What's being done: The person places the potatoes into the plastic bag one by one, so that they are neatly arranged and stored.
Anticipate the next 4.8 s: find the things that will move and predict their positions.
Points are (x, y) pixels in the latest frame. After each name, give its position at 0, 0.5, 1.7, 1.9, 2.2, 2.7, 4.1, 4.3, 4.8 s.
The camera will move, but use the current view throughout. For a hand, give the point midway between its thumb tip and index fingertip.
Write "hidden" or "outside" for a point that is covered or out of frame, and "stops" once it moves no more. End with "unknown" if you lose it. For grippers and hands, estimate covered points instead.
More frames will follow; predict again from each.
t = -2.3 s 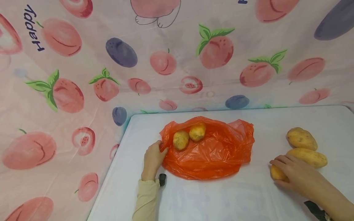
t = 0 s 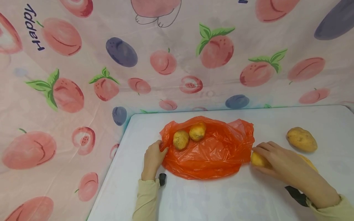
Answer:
yellow potato: (263, 160) (254, 155) (234, 145) (231, 144) (228, 143) (224, 141) (217, 139) (217, 138) (215, 136)
right hand: (254, 161) (246, 155) (226, 146) (223, 145) (220, 143) (217, 141) (211, 138) (211, 137) (209, 134)

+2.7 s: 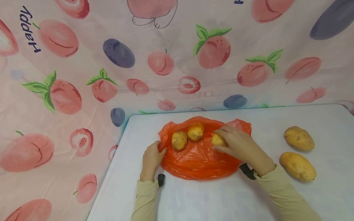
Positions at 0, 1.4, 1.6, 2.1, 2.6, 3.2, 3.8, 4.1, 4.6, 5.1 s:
yellow potato: (222, 141) (215, 139) (215, 138) (213, 136) (212, 135) (213, 135) (213, 136) stops
right hand: (215, 141) (210, 138) (209, 137) (208, 134) (207, 133) (206, 132) (210, 134) (214, 135) (219, 137) (226, 139)

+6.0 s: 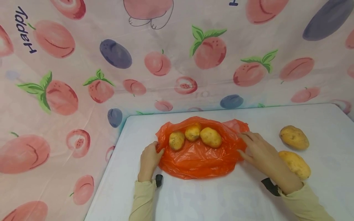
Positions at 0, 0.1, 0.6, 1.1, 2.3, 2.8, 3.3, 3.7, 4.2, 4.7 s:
yellow potato: (294, 165) (294, 165) (294, 165) hidden (292, 163) (285, 160) (277, 156) (270, 153) (261, 151) (252, 150)
right hand: (239, 144) (241, 144) (252, 148) (264, 154) (278, 162) (271, 158) (265, 154) (260, 152) (252, 149) (243, 147)

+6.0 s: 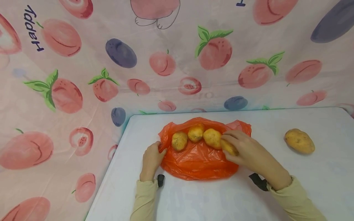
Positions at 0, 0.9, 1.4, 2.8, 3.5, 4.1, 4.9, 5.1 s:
yellow potato: (231, 147) (213, 145) (205, 145) (193, 150) stops
right hand: (223, 145) (206, 143) (199, 143) (188, 149) (185, 151) (186, 151) (194, 147) (197, 147)

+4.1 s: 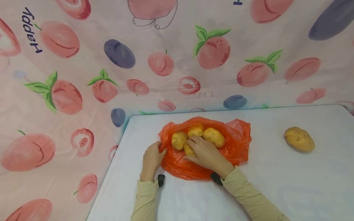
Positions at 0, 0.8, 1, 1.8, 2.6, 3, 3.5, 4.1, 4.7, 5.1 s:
right hand: (186, 150) (193, 147) (196, 147) (211, 143) (239, 135) (254, 133) (274, 133) (288, 134) (291, 138) (292, 138)

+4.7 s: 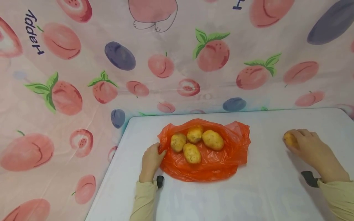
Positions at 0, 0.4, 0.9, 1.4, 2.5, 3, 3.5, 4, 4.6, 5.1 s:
yellow potato: (297, 142) (297, 141) (296, 140) (289, 134) (267, 129) (258, 128) (248, 129) (236, 132) (223, 136) (216, 139)
right hand: (290, 141) (291, 140) (290, 139) (285, 133) (266, 129) (256, 127) (246, 129) (235, 134) (221, 137) (215, 139)

